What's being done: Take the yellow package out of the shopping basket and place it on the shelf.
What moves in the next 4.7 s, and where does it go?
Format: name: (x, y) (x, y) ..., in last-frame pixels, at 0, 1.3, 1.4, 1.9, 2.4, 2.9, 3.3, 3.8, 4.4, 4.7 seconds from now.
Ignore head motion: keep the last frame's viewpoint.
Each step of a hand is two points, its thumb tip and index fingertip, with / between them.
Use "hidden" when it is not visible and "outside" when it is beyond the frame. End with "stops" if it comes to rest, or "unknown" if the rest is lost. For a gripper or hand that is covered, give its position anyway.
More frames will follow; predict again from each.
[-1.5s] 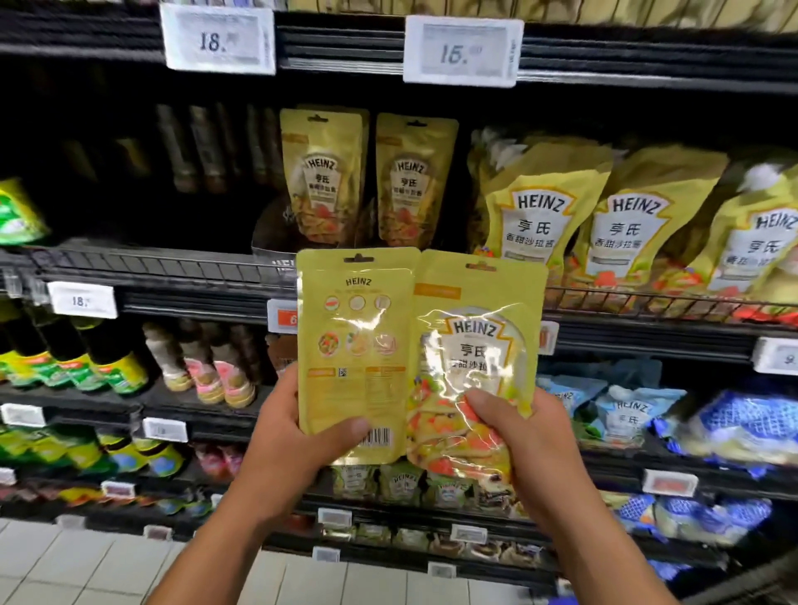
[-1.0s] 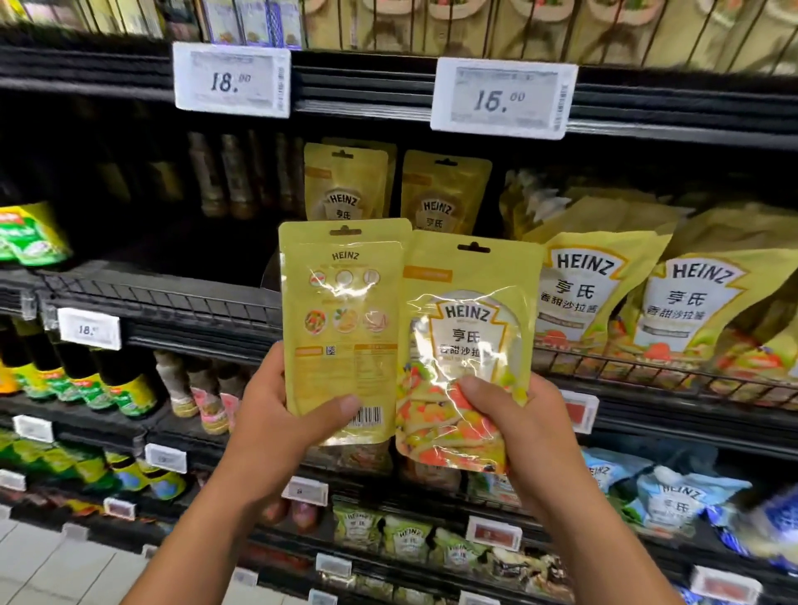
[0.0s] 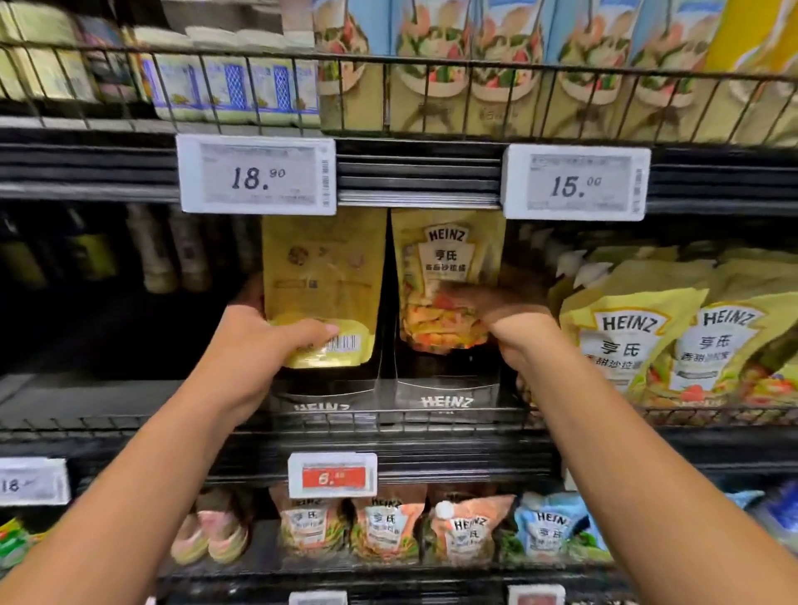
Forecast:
yellow Heinz salad dressing pouch: (324, 284) (336, 277) (341, 283) (354, 290) (325, 292) (333, 297) (348, 296) (338, 295) (315, 299) (315, 299)
yellow Heinz salad dressing pouch: (446, 274) (448, 297) stops
left hand: (341, 336)/(327, 313) (345, 319)/(351, 312) (351, 320)/(360, 315) (348, 310)/(340, 285) (325, 316)/(325, 303) (334, 324)/(333, 293) (338, 318)/(336, 284) (336, 316)/(319, 272) (325, 316)/(319, 295) (418, 373)/(421, 359)
right hand: (431, 291)/(441, 276) (426, 296)/(447, 315) (388, 301)/(403, 340) (345, 321)/(366, 335) (310, 360)/(317, 334) (419, 339)/(440, 358) (397, 367)/(431, 366) (396, 381)/(433, 380) (407, 337)/(409, 345) (469, 378)/(464, 380)

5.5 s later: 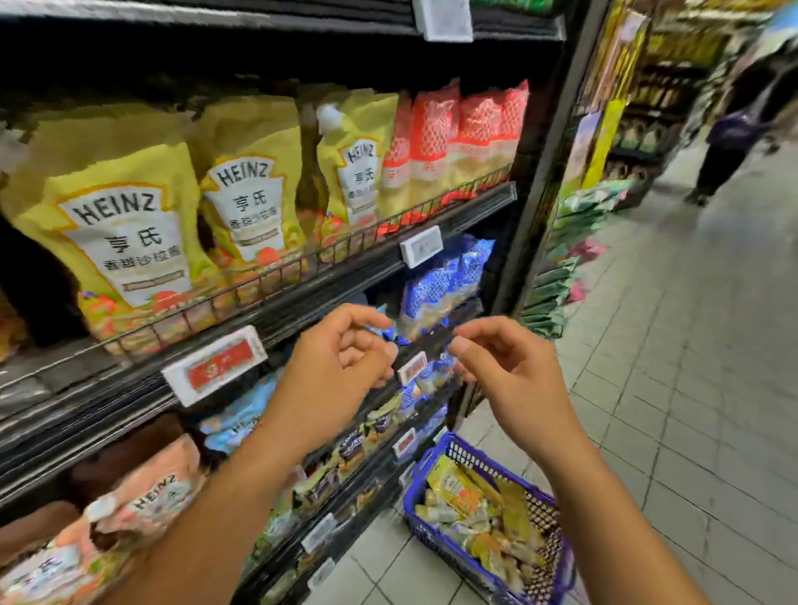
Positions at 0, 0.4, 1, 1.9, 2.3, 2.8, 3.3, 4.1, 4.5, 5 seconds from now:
yellow Heinz salad dressing pouch: (455, 486) (455, 486) (455, 486) (455, 486) (454, 482) (452, 486) (461, 494) (467, 498) (479, 483) (504, 427)
yellow Heinz salad dressing pouch: hidden hidden (478, 481) (478, 481) (478, 481) (476, 481) (481, 491) (485, 516) (516, 510) (553, 452)
left hand: (391, 346)/(387, 329) (540, 358)/(545, 345) (541, 379)/(542, 373) (454, 489)/(455, 491) (460, 492)/(462, 497) (465, 486)/(464, 501) (478, 499)/(467, 500) (479, 512)/(476, 509) (482, 495)/(482, 488) (512, 441)/(506, 434)
right hand: (450, 343)/(453, 343) (613, 375)/(614, 371) (619, 422)/(616, 419) (523, 513)/(522, 515) (498, 490)/(493, 491) (488, 498)/(489, 495) (487, 525)/(488, 519) (485, 514)/(482, 522) (514, 510)/(515, 513) (551, 456)/(549, 454)

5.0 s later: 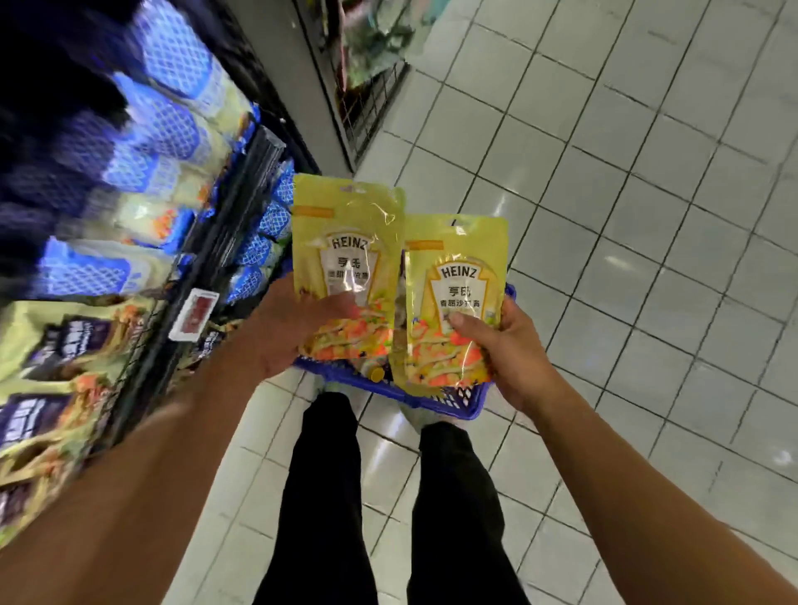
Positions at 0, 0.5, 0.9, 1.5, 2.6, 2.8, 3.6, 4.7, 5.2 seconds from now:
yellow Heinz salad dressing pouch: (348, 268) (71, 458) hidden hidden hidden hidden hidden hidden hidden
yellow Heinz salad dressing pouch: (454, 302) (355, 346) hidden hidden hidden hidden hidden hidden hidden
left hand: (361, 308)/(356, 280) (200, 539)/(161, 426) unknown
right hand: (446, 319)/(450, 296) (387, 391)/(373, 305) unknown

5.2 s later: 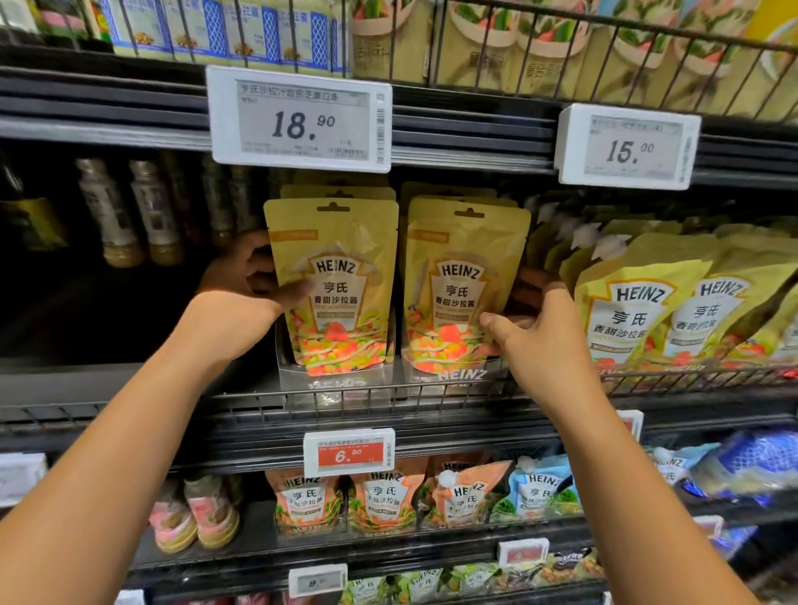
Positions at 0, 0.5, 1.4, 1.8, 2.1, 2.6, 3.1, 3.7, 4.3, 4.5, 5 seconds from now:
left hand: (313, 285)/(290, 238) (307, 307)/(297, 285) outside outside outside outside outside outside outside outside outside
right hand: (482, 310)/(504, 292) (508, 328)/(519, 313) outside outside outside outside outside outside outside outside outside

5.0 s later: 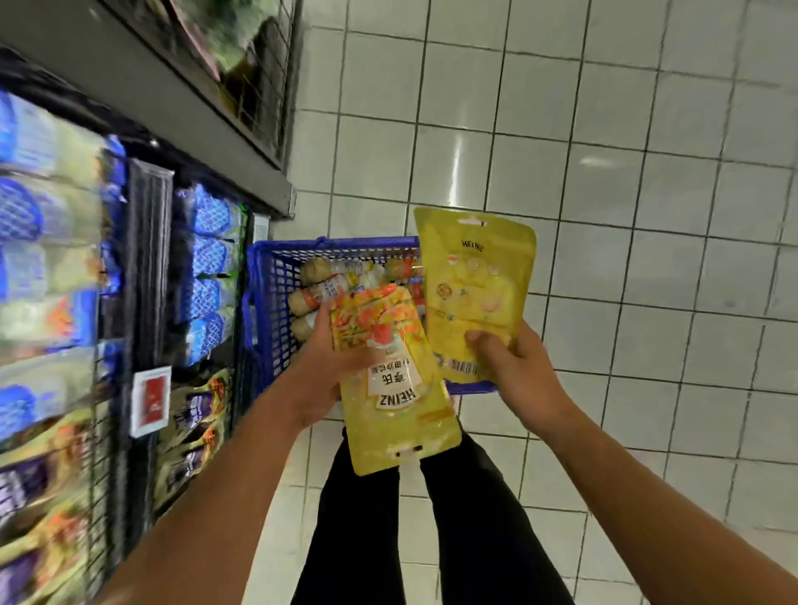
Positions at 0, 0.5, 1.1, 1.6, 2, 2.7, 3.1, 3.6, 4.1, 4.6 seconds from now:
yellow Heinz salad dressing pouch: (390, 377) outside hidden hidden hidden hidden hidden hidden hidden hidden
left hand: (390, 349)/(368, 297) outside/(148, 422) unknown

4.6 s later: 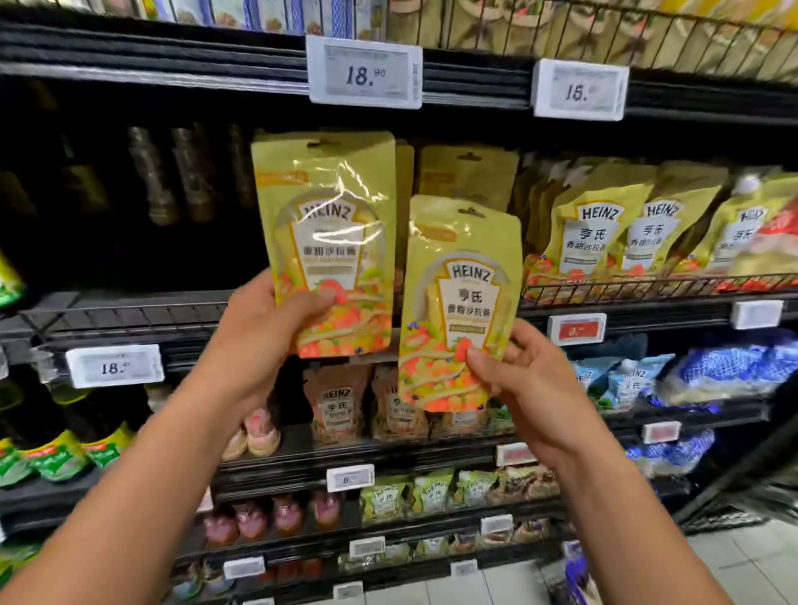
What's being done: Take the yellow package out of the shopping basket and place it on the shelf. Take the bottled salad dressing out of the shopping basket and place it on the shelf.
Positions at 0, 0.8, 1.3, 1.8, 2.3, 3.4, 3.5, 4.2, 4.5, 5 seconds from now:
yellow Heinz salad dressing pouch: (330, 244) (368, 202) (378, 217) (362, 230) (359, 233) (359, 233) (359, 233) hidden hidden hidden
yellow Heinz salad dressing pouch: (459, 304) (480, 197) (479, 196) (478, 209) (480, 219) (466, 234) (466, 234) hidden hidden hidden
left hand: (333, 294)/(336, 274) (375, 242)/(358, 216) (379, 262)/(345, 211) (359, 247)/(327, 234) (355, 242)/(325, 220) (420, 376)/(420, 365) (450, 406)/(450, 396) outside outside outside
right hand: (462, 357)/(467, 324) (469, 237)/(485, 215) (465, 243)/(478, 218) (471, 248)/(488, 224) (471, 229)/(493, 216) (516, 389)/(522, 389) (545, 435)/(549, 435) outside outside outside

